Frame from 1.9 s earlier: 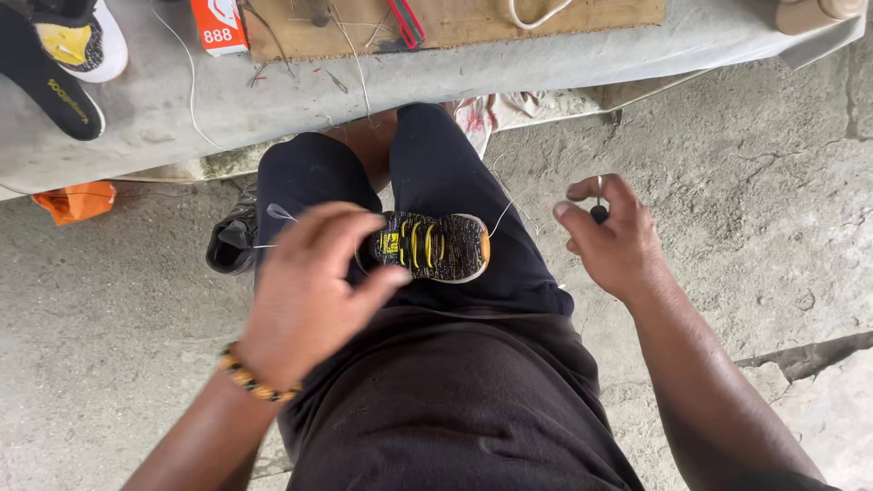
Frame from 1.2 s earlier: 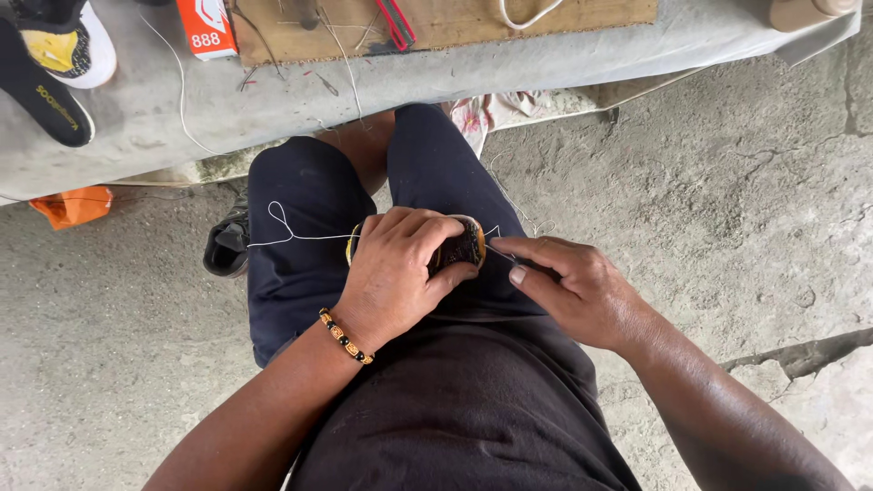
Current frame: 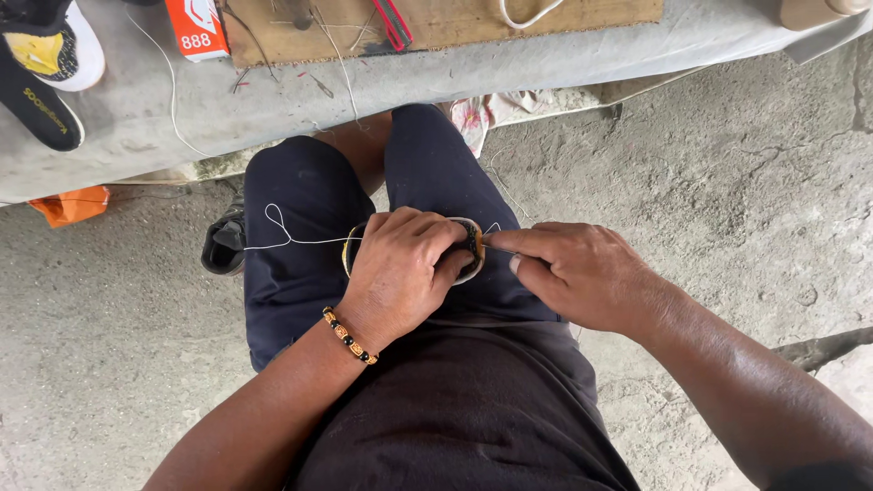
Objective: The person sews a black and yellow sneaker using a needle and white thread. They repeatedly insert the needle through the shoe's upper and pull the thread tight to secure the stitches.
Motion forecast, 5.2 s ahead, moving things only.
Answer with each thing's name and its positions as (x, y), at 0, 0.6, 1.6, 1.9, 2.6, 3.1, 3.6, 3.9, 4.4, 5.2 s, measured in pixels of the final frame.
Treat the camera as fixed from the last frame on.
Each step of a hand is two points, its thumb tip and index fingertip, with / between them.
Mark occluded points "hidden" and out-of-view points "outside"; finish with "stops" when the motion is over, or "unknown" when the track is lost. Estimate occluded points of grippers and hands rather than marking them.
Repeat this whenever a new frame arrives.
dark-handled sewing awl: (510, 251) (495, 247) hidden hidden (510, 258) (502, 262) (488, 261) (483, 258) (501, 251) (512, 245)
white sewing thread: (291, 241) (291, 241) (291, 241) (291, 241) (291, 241) (291, 241) (291, 241) (291, 241) (291, 241) (361, 301)
left hand: (466, 256)/(464, 238) (471, 252)/(464, 247) (460, 247)/(457, 252) (459, 246)/(456, 252) (466, 267)/(465, 246) (470, 264)/(468, 258) (462, 261)/(461, 261) (460, 256)/(458, 257) (460, 262)/(455, 249) (299, 372)/(321, 356)
right hand: (517, 256)/(490, 236) (507, 262)/(515, 261) (492, 262)/(494, 255) (488, 260)/(490, 253) (519, 267)/(495, 256) (503, 274)/(517, 266) (486, 276)/(496, 273) (476, 266)/(505, 267) (497, 265)/(524, 261) (505, 258)/(507, 248)

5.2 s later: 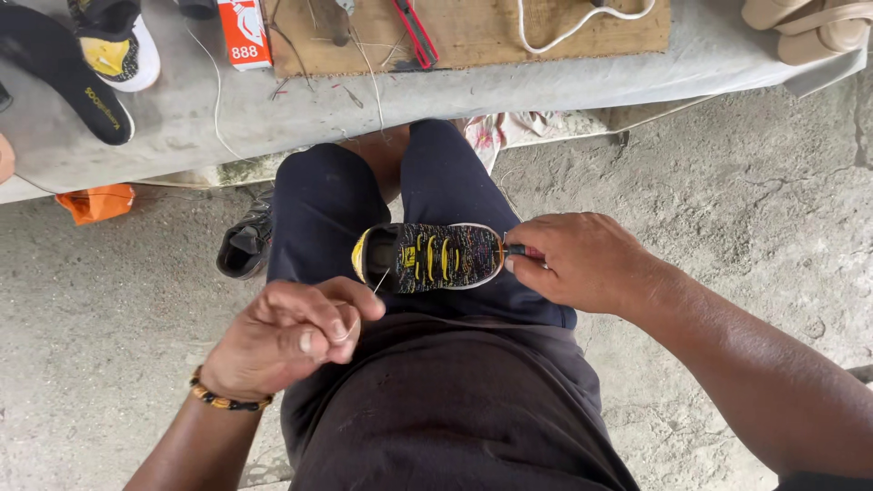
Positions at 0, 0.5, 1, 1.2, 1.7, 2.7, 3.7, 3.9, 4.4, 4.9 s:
dark-handled sewing awl: (518, 250) (514, 255) (511, 262) (508, 263) (496, 265) (513, 244) (569, 224) (520, 235) (532, 231) (541, 233)
white sewing thread: (378, 285) (273, 289) (270, 282) (271, 282) (267, 286) (275, 271) (285, 261) (274, 255) (327, 251) (354, 267)
left hand: (318, 347)/(339, 333) (401, 268)/(413, 282) (418, 294)/(388, 314) (416, 300)/(385, 318) (428, 308)/(403, 317) (396, 272)/(406, 269) (386, 283)/(390, 285) (360, 283)/(367, 282) (288, 263)/(287, 233) (365, 280)/(362, 249)
right hand: (511, 261)/(514, 253) (509, 265)/(508, 253) (504, 270)/(527, 281) (499, 269)/(529, 276) (492, 271)/(518, 271) (500, 248)/(524, 242) (544, 235)/(548, 235) (478, 239)/(514, 228) (517, 243)/(517, 225) (529, 240)/(519, 219)

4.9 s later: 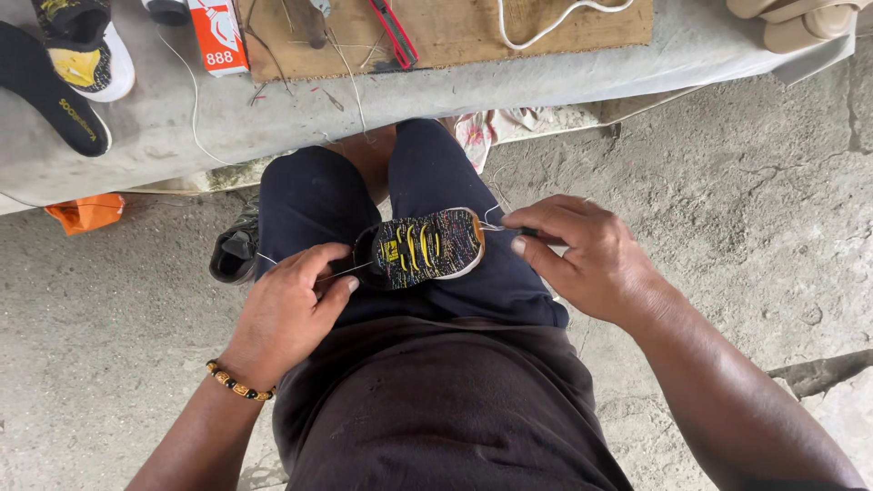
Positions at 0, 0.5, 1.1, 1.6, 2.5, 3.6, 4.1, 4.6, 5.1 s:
dark-handled sewing awl: (528, 232) (707, 220) (605, 246) (516, 242) (596, 206) (518, 252) (515, 249) (509, 243) (496, 236)
white sewing thread: (341, 271) (352, 274) (284, 265) (266, 266) (332, 274) (306, 228) stops
left hand: (354, 284)/(350, 252) (340, 279)/(337, 293) (396, 281)/(378, 277) (370, 279)/(353, 276) (308, 262)/(283, 235) (473, 255)/(465, 226) (475, 248)/(469, 232) (472, 245)/(467, 231) (470, 242)/(465, 235)
right hand: (516, 240)/(506, 218) (731, 204)/(684, 170) (607, 217)/(589, 254) (470, 244)/(506, 241) (574, 214)/(579, 198) (509, 258)/(491, 236) (518, 253)/(493, 230) (515, 248)/(491, 227) (510, 244)/(501, 240)

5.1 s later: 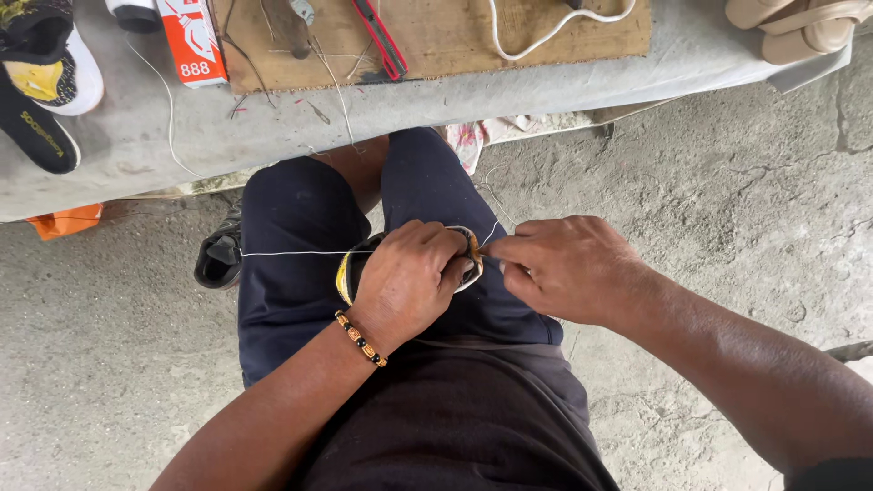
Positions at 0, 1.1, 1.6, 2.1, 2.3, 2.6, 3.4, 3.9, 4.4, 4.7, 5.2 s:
dark-handled sewing awl: (492, 256) (478, 257) (478, 248) (504, 255) (508, 261) (514, 265) (507, 262) (512, 257) (514, 270) (513, 272) (504, 267)
left hand: (465, 260)/(460, 253) (460, 255)/(459, 258) (455, 252)/(464, 250) (464, 263)/(462, 256) (469, 271)/(461, 253) (468, 274)/(464, 251) (434, 267)/(441, 241) (393, 261)/(359, 203) (421, 276)/(408, 220) (439, 279)/(439, 231) (420, 269)/(419, 226)
right hand: (507, 265)/(497, 259) (484, 266)/(490, 259) (482, 263)/(480, 261) (502, 269)/(497, 255) (501, 278)/(493, 255) (506, 278)/(489, 264) (499, 277)/(486, 264) (505, 268)/(495, 255) (504, 280)/(492, 266) (503, 284)/(490, 266) (498, 271)/(483, 265)

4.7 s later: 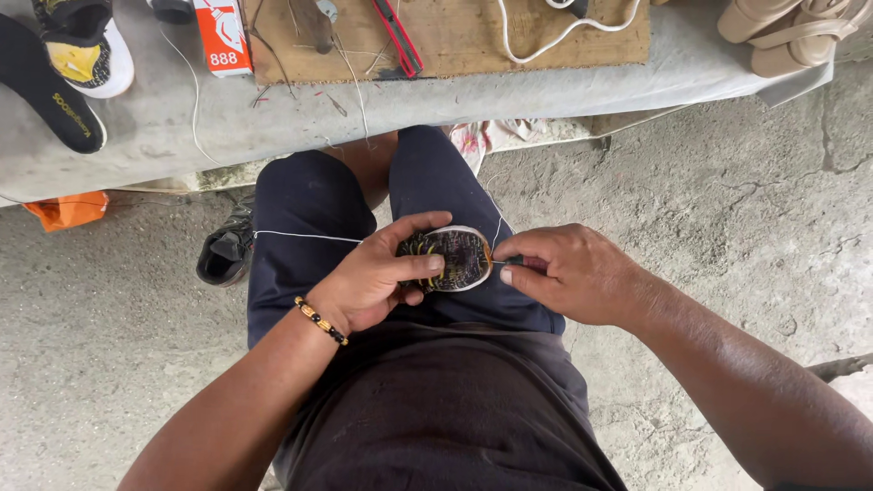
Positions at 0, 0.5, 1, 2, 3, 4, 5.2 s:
dark-handled sewing awl: (514, 261) (506, 255) (517, 250) (502, 268) (504, 264) (520, 258) (511, 283)
white sewing thread: (307, 235) (307, 235) (307, 235) (307, 235) (307, 235) (354, 290) (281, 307)
left hand: (443, 266)/(444, 222) (426, 255)/(425, 216) (442, 270)/(430, 233) (467, 276)/(468, 268) (462, 276)/(461, 264) (329, 291)/(335, 286) (451, 291)/(446, 297)
right hand: (505, 271)/(492, 255) (501, 257)/(486, 254) (507, 256)/(493, 253) (493, 275)/(520, 279) (501, 272)/(506, 274) (517, 270)/(509, 257) (508, 289)/(508, 290)

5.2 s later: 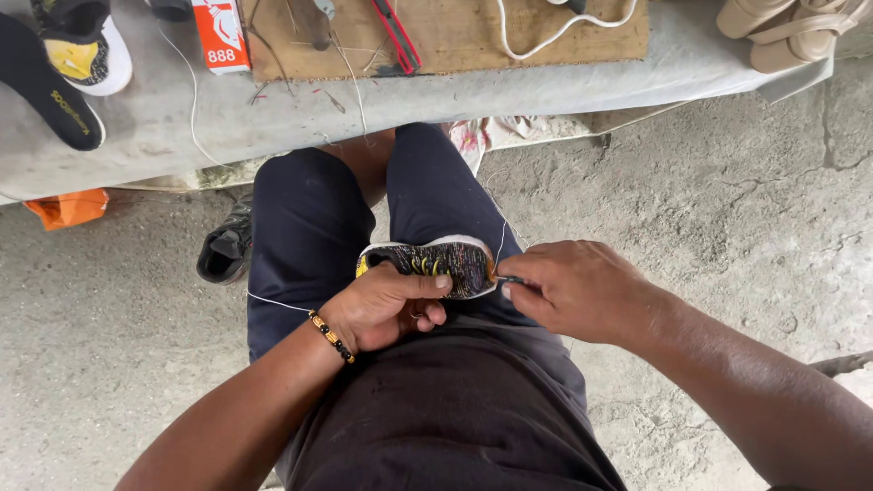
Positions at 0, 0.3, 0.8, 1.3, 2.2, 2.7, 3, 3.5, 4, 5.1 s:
black and yellow knit sneaker: (427, 270) (423, 269) (418, 267) (421, 257) (414, 260) (412, 257) (409, 261) (409, 264) (413, 265) (409, 251)
dark-handled sewing awl: (510, 280) (503, 276) (490, 277) (503, 241) (505, 249) (503, 247) (501, 252) (501, 256) (490, 266) (493, 243)
white sewing thread: (280, 303) (277, 301) (275, 301) (268, 302) (351, 295) (314, 295) (366, 288) (253, 313) (251, 305) (255, 298)
left hand: (450, 288)/(446, 293) (451, 295)/(443, 301) (453, 290)/(440, 300) (413, 276)/(416, 275) (334, 290)/(358, 271) (235, 336)/(244, 315) (335, 318)/(361, 308) (386, 286)/(402, 282) (413, 303)/(385, 317) (367, 284)/(382, 282)
right hand: (507, 285)/(507, 286) (499, 285)/(516, 293) (483, 288)/(506, 297) (497, 249)/(493, 244) (495, 260)/(495, 255) (495, 258)/(492, 254) (491, 266)/(489, 259) (497, 268)/(491, 257) (490, 277)/(514, 280) (487, 248)/(505, 248)

